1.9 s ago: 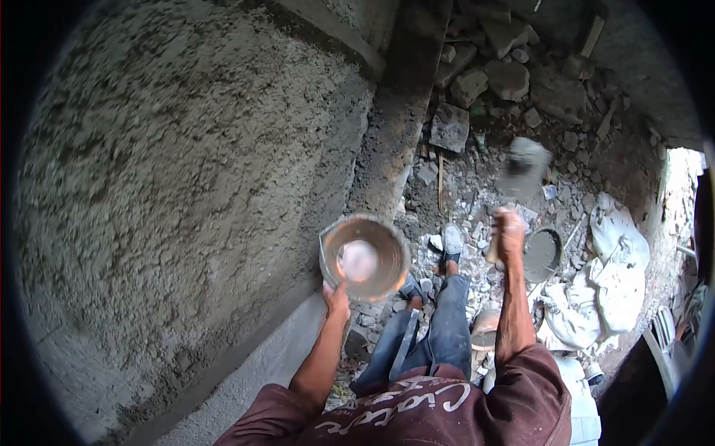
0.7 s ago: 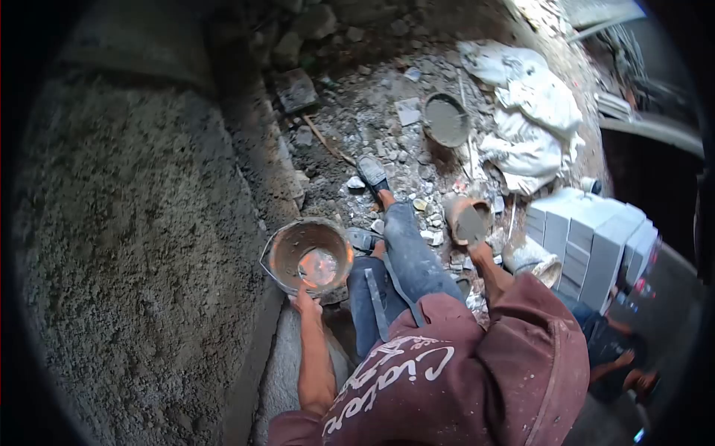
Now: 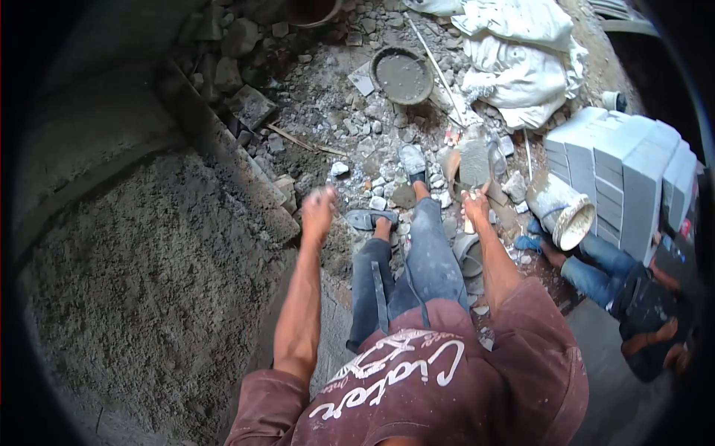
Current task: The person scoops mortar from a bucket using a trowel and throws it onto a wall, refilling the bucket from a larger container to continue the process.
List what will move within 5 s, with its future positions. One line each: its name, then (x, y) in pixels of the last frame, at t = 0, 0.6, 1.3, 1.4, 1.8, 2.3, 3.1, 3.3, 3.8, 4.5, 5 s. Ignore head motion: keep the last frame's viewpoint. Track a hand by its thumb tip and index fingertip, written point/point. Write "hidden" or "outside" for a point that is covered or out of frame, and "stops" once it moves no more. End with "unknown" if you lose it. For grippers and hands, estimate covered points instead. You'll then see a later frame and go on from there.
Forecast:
steel trowel with wooden handle: (474, 174) (433, 83) (399, 80) (399, 77) (409, 82) (349, 67) (394, 91) (407, 78) (405, 84) (200, 165) (365, 99)
left hand: (330, 191)/(333, 194) (359, 263)/(363, 265) (376, 240)/(366, 247) (374, 237)/(363, 245) (360, 218)/(344, 221) (317, 227)/(308, 235) (330, 223)/(321, 233) (338, 218)/(326, 225) (338, 212)/(325, 219) (307, 231)/(303, 240) (334, 227)/(326, 238)
right hand: (464, 188)/(470, 185) (433, 99)/(441, 97) (398, 85)/(406, 87) (400, 83)/(407, 85) (423, 101)/(428, 97) (338, 97)/(344, 92) (396, 106)/(403, 104) (407, 89)/(415, 90) (413, 105)/(415, 106) (212, 183)/(215, 180) (366, 127)/(375, 125)

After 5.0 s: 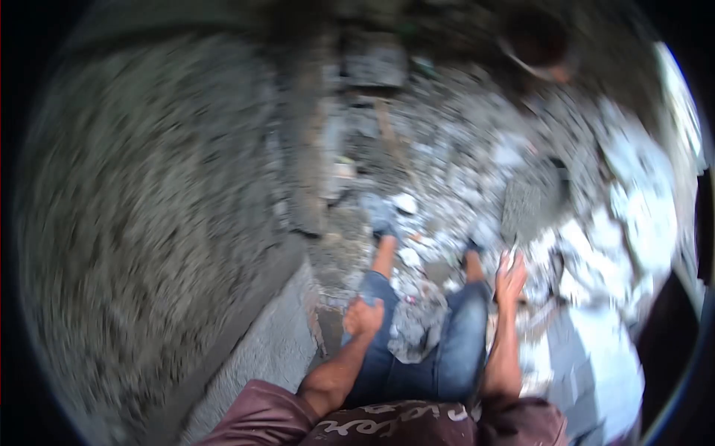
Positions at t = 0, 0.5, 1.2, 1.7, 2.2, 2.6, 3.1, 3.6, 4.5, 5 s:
steel trowel with wooden handle: (522, 219) (532, 211) (590, 249) (227, 327) (515, 277) (553, 226) (565, 235) (525, 232) (551, 401) (207, 358)
mortar-coated bucket with wire handle: (541, 194) (541, 194) (541, 194) (541, 194) (541, 194) (541, 194) (541, 189) (517, 230) (386, 336) (297, 365)
left hand: (376, 300)/(358, 297) (405, 306)/(387, 298) (393, 337)/(371, 322) (339, 366)/(333, 358) (349, 328)/(343, 320) (521, 218)/(496, 187) (531, 183)/(527, 178) (510, 243)/(506, 224) (359, 380)/(352, 361) (287, 392)/(285, 381)
right hand: (498, 250)/(503, 250) (535, 216)/(538, 214) (567, 271)/(565, 266) (246, 362)/(251, 354) (488, 305)/(503, 297) (542, 252)/(547, 252) (558, 260)/(559, 260) (530, 250)/(534, 243) (519, 429)/(521, 416) (233, 384)/(235, 378)

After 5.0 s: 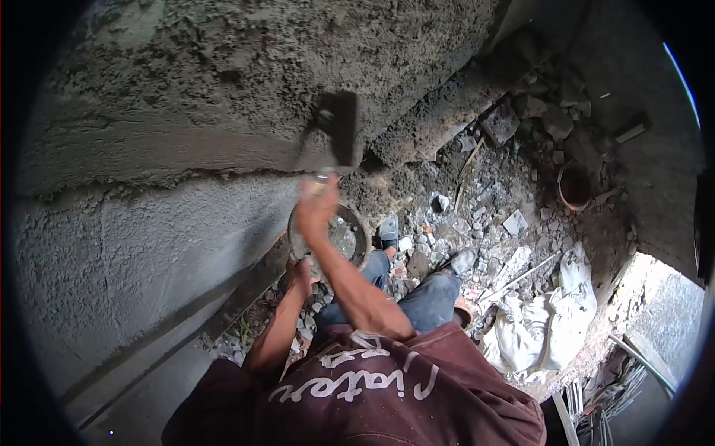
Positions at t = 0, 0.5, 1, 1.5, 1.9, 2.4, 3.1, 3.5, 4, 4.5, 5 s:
steel trowel with wooden handle: (337, 145) (388, 245) (423, 312) (521, 341) (522, 229) (311, 270) (382, 281) (537, 294) (374, 118) (338, 263) (385, 273)
mortar-coated bucket with wire handle: (331, 237) (363, 245) (425, 292) (394, 282) (315, 272) (289, 263) (384, 266) (387, 263) (306, 278) (317, 269) (385, 257)
left hand: (311, 255)/(303, 247) (340, 268)/(336, 255) (393, 312)/(392, 285) (361, 303)/(359, 285) (287, 289)/(284, 271) (264, 281)/(262, 268) (345, 286)/(348, 269) (355, 285)/(354, 268) (285, 297)/(279, 291) (299, 289)/(297, 277) (349, 282)/(350, 262)
right hand: (320, 192)/(332, 188) (399, 265)/(407, 266) (434, 344)/(439, 338) (493, 370)/(490, 361) (455, 216)/(455, 217) (324, 287)/(333, 289) (392, 319)/(402, 311) (509, 324)/(508, 317) (353, 143)/(360, 144) (345, 278)/(356, 279) (399, 312)/(404, 294)

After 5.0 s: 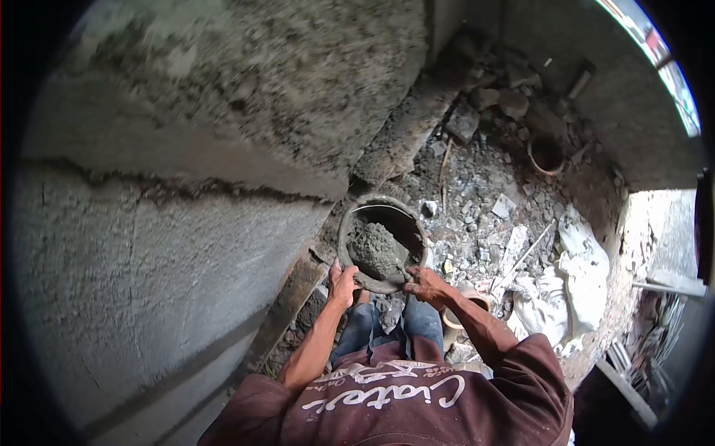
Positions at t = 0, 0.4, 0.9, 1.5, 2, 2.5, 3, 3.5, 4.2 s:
steel trowel with wooden handle: (385, 256) (549, 214) (366, 106) (339, 260) (334, 263) (513, 207) (427, 103) (366, 246) (330, 270)
mortar-coated bucket with wire handle: (382, 243) (389, 239) (325, 281) (308, 270) (328, 250) (391, 215) (346, 261) (351, 264) (324, 260)
left hand: (355, 268)/(353, 253) (363, 262)/(358, 250) (311, 303)/(306, 299) (297, 291)/(296, 278) (303, 271)/(305, 256) (360, 237)/(359, 224) (335, 283)/(329, 277) (336, 288)/(328, 279) (295, 281)/(291, 258)
right hand: (406, 287)/(408, 273) (530, 247)/(527, 243) (363, 140)/(368, 140) (347, 276)/(349, 272) (349, 294)/(354, 285) (493, 245)/(493, 241) (415, 139)/(412, 143) (381, 256)/(388, 256) (352, 301)/(350, 286)

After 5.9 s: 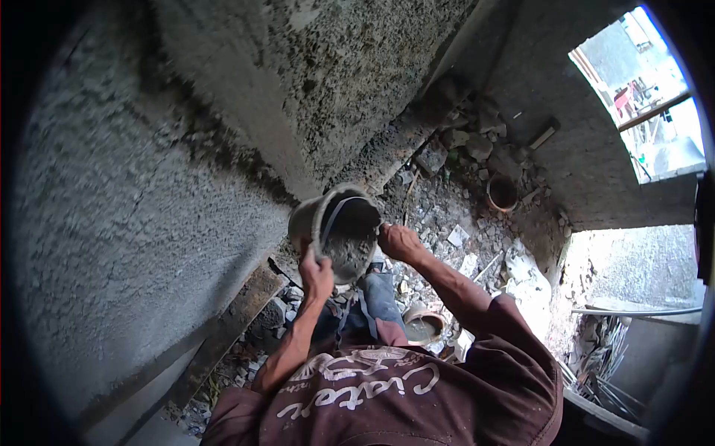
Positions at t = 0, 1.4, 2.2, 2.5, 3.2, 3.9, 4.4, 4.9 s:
steel trowel with wooden handle: (368, 226) (452, 131) (378, 207) (369, 234) (457, 167) (489, 149) (510, 142) (486, 146)
mortar-coated bucket with wire handle: (338, 233) (342, 223) (365, 213) (372, 212) (428, 159) (484, 138) (474, 124) (473, 131)
left hand: (323, 256)/(317, 239) (331, 238)/(316, 235) (344, 232)/(340, 215) (341, 234)/(340, 212) (405, 164)/(402, 154) (463, 143)/(461, 135) (456, 133)/(452, 130) (459, 143)/(454, 131)
right hand: (380, 240)/(385, 239) (431, 147)/(431, 149) (395, 217)/(400, 211) (378, 243)/(381, 245) (462, 193)/(457, 196) (502, 173)/(506, 171) (512, 156)/(511, 166) (492, 151)/(491, 155)

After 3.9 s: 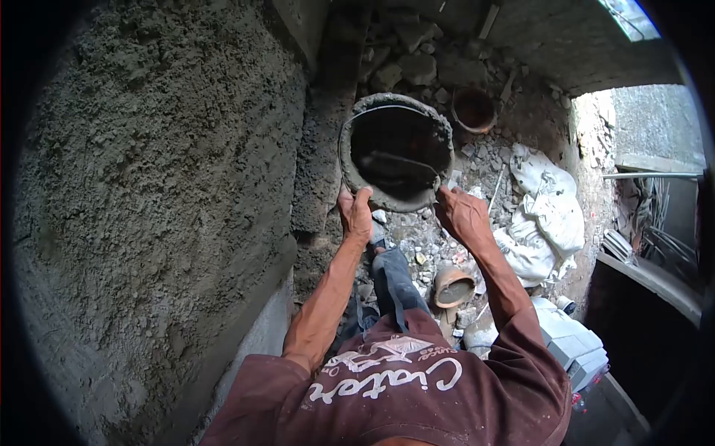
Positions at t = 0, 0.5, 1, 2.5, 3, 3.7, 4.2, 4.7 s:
steel trowel with wooden handle: (409, 174) (434, 160) (401, 178) (255, 92) (314, 261) (331, 320) (347, 281) (536, 150)
mortar-coated bucket with wire handle: (395, 152) (364, 155) (363, 190) (315, 275) (308, 286) (294, 359) (353, 254) (319, 240)
left hand: (367, 188)/(360, 174) (346, 195)/(339, 191) (351, 231)/(339, 209) (311, 301)/(302, 302) (302, 314)/(292, 299) (288, 378)/(263, 362) (322, 282)/(317, 260) (303, 261)/(292, 258)
right hand: (443, 204)/(448, 197) (444, 195)/(450, 201) (413, 184)/(415, 184) (260, 138)/(264, 135) (337, 276)/(338, 268) (338, 326)/(352, 315) (365, 286)/(352, 286) (495, 169)/(501, 162)

